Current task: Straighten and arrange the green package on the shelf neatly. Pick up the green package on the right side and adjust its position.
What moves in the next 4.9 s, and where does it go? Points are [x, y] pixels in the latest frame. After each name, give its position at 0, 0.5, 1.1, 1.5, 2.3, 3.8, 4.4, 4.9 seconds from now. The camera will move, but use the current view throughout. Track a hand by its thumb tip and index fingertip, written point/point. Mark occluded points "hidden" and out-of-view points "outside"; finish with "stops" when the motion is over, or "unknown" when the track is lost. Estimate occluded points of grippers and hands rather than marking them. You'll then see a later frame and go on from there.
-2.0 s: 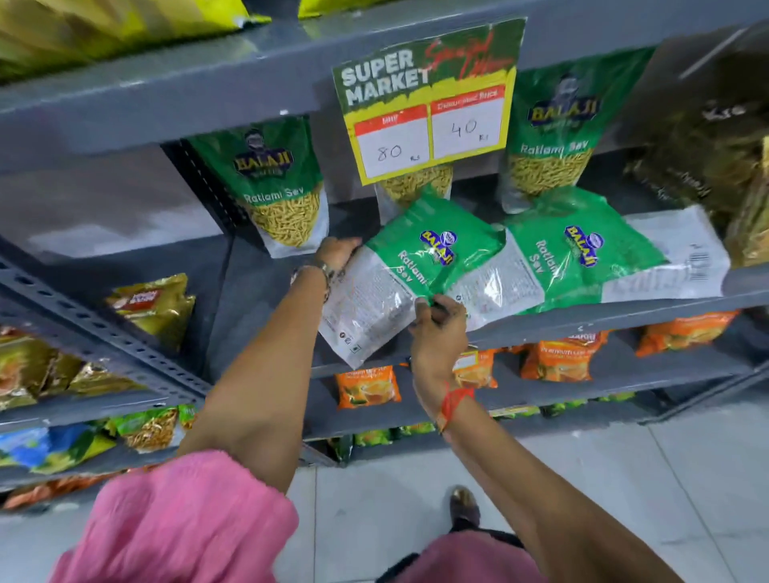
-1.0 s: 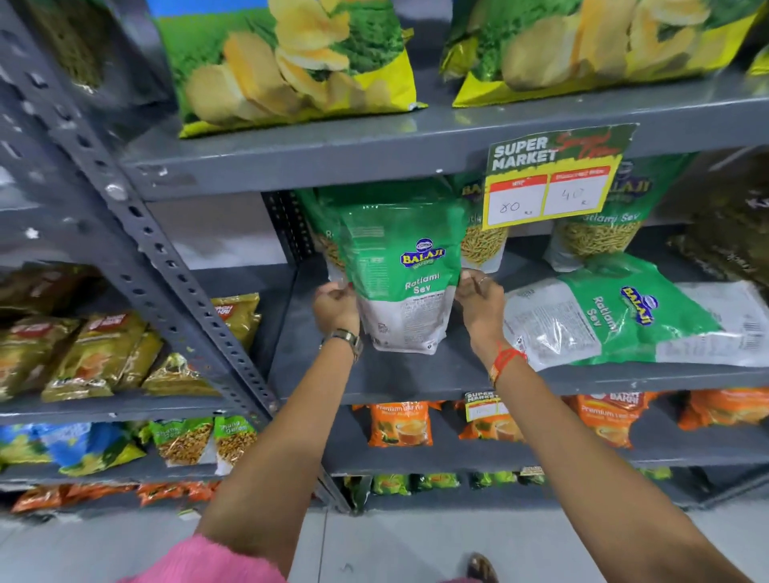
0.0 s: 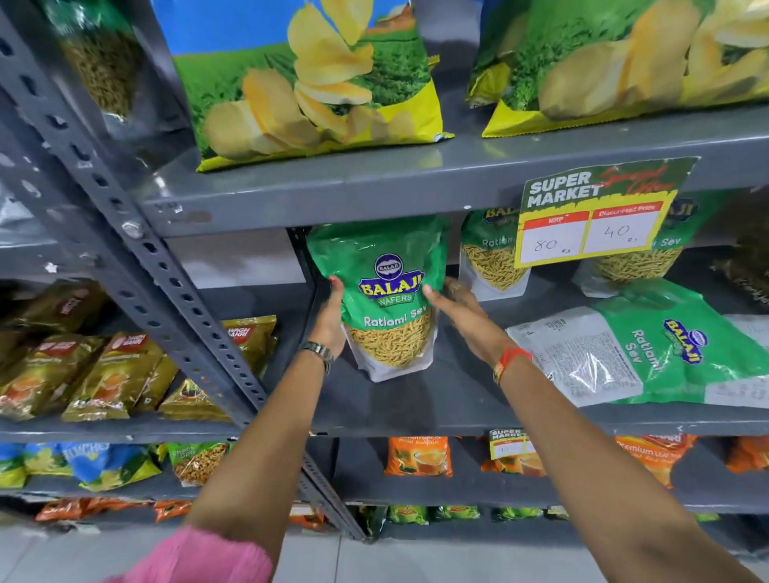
green Balaji Ratlami Sev pouch: [386, 298] [383, 295] [363, 334] stops
green Balaji Ratlami Sev pouch: [637, 346] [637, 346] [637, 346] [637, 346] [616, 351] [532, 300] [527, 285] [520, 281]
left hand: [338, 273]/[359, 282] [332, 286]/[352, 291] [305, 328]/[329, 322] [449, 400]/[441, 401] [602, 292]/[576, 299] [601, 308]/[524, 272] [495, 259]/[514, 258] [473, 268]/[465, 269]
right hand: [422, 290]/[421, 280] [414, 293]/[411, 288] [395, 341]/[397, 327] [595, 363]/[605, 349] [669, 362]/[668, 383] [545, 309]/[554, 291] [581, 249]/[567, 252] [566, 248]/[550, 251]

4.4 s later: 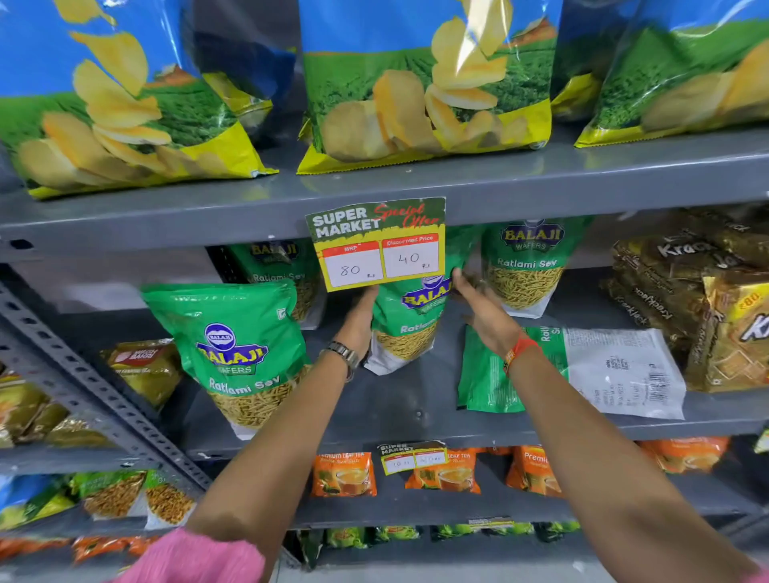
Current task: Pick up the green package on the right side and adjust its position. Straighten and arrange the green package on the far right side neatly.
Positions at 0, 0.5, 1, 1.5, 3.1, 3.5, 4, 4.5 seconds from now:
green Balaji Ratlami Sev pouch: [410, 304] [406, 300] [405, 310] [409, 335] [403, 332] stops
green Balaji Ratlami Sev pouch: [570, 371] [570, 371] [570, 371] [570, 371] [596, 282] [578, 291] [604, 295] [586, 294]
left hand: [378, 280]/[396, 279] [363, 288]/[362, 289] [370, 311]/[359, 310] [370, 340]/[363, 334] [517, 284]/[525, 287] [507, 284]/[492, 281] [625, 346]/[558, 303] [542, 319]/[546, 313]
right hand: [453, 271]/[451, 273] [438, 270]/[438, 272] [439, 285]/[443, 288] [453, 323]/[472, 327] [654, 278]/[638, 269] [632, 304]/[628, 300] [588, 355]/[597, 338] [601, 304]/[601, 286]

